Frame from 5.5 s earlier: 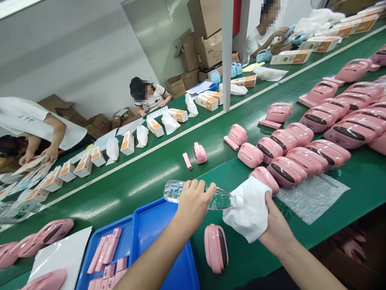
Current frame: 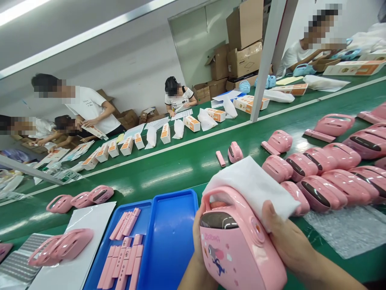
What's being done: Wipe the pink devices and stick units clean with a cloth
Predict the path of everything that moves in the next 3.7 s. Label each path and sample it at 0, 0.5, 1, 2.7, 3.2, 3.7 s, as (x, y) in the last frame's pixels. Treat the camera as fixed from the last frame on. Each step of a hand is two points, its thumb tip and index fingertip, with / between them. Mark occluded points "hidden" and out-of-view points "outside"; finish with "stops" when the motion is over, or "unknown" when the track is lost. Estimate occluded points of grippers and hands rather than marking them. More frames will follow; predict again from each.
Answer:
white cloth: (256, 184) (267, 226) (250, 191) hidden (264, 191) (225, 230)
pink device with handle: (240, 242) (230, 229) (222, 221) (255, 247) (238, 234) (212, 201)
right hand: (263, 204)/(232, 188) (246, 248)/(236, 204) (244, 195)/(230, 185) unknown

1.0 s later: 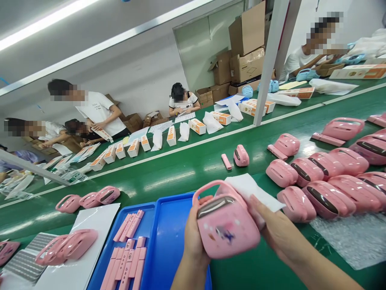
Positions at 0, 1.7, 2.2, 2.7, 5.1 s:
white cloth: (253, 193) hidden (266, 193) (229, 231) (237, 198)
pink device with handle: (226, 222) (258, 247) (241, 234) (216, 202) (232, 246)
left hand: (205, 198)/(214, 193) (235, 249)/(224, 214) (240, 247)/(219, 209) (218, 218)/(203, 203) (192, 231)/(210, 215)

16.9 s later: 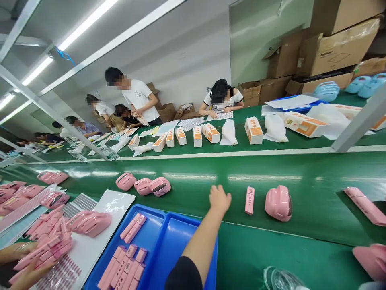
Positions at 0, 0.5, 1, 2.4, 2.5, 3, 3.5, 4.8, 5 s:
clear plastic water bottle: (283, 280) outside outside outside outside outside hidden hidden hidden
pink device with handle: (160, 186) (162, 186) (223, 253) outside outside outside hidden hidden hidden
left hand: (227, 193)/(221, 188) (173, 184)/(168, 181) (236, 253)/(225, 250) outside outside outside unknown

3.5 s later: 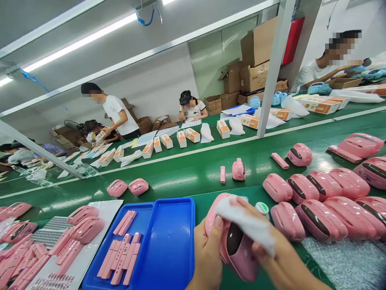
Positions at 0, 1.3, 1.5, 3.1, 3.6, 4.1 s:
white cloth: (246, 222) (250, 231) (276, 204) (262, 256) (230, 280) (245, 201)
pink device with handle: (232, 240) (231, 233) (257, 260) hidden (220, 225) (234, 243)
left hand: (221, 215)/(227, 206) (238, 232)/(237, 208) (240, 255)/(243, 216) unknown
right hand: (247, 245)/(233, 212) (250, 268)/(235, 222) (276, 237)/(255, 198) (256, 259)/(255, 238) outside (253, 222)/(238, 207)

